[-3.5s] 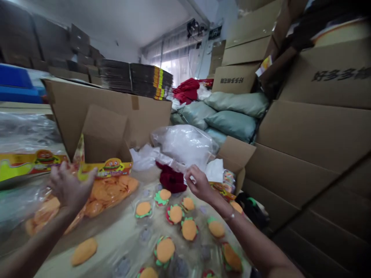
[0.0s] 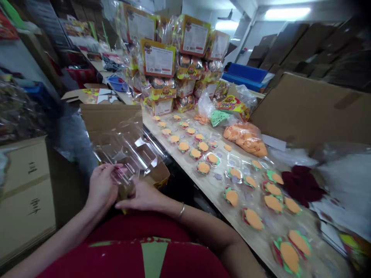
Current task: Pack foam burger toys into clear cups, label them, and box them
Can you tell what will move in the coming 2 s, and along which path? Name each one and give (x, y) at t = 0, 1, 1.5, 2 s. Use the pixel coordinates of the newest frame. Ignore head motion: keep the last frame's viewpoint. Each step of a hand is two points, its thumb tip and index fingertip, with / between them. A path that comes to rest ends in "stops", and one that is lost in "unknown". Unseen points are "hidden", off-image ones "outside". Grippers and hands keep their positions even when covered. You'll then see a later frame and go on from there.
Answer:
yellow printed cardboard display box: (125, 151) (143, 151) (141, 153) (140, 155)
clear plastic insert tray: (126, 154) (165, 155) (140, 171) (136, 170)
left hand: (117, 161)/(113, 165) (136, 164)/(126, 147) unknown
right hand: (114, 204)/(122, 187) (185, 162)/(188, 148) (160, 177)/(160, 167) (143, 184)/(144, 161)

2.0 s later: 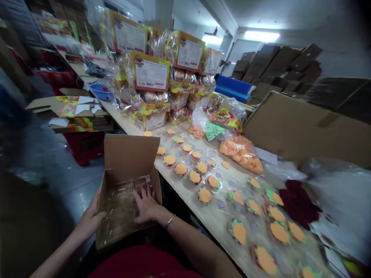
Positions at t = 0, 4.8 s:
clear plastic insert tray: (125, 205) (292, 144)
right hand: (134, 224)/(135, 190) (307, 181)/(311, 185)

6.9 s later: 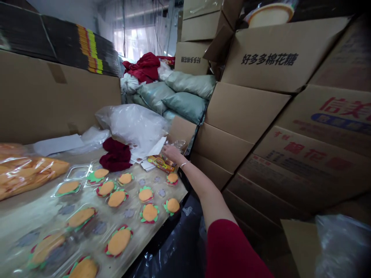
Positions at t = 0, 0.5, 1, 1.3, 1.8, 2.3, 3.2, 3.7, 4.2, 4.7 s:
clear plastic insert tray: (177, 147) (175, 151) (172, 155) (172, 159) stops
foam burger in clear cup: (82, 269) (82, 269) (82, 269) outside outside outside outside outside outside outside

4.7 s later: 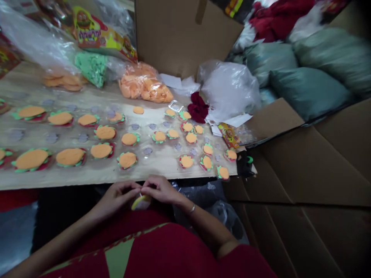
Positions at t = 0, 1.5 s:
foam burger in clear cup: (141, 202) (131, 198)
left hand: (143, 193)/(142, 196) (129, 193)/(130, 188)
right hand: (141, 193)/(144, 195) (145, 187)/(148, 189)

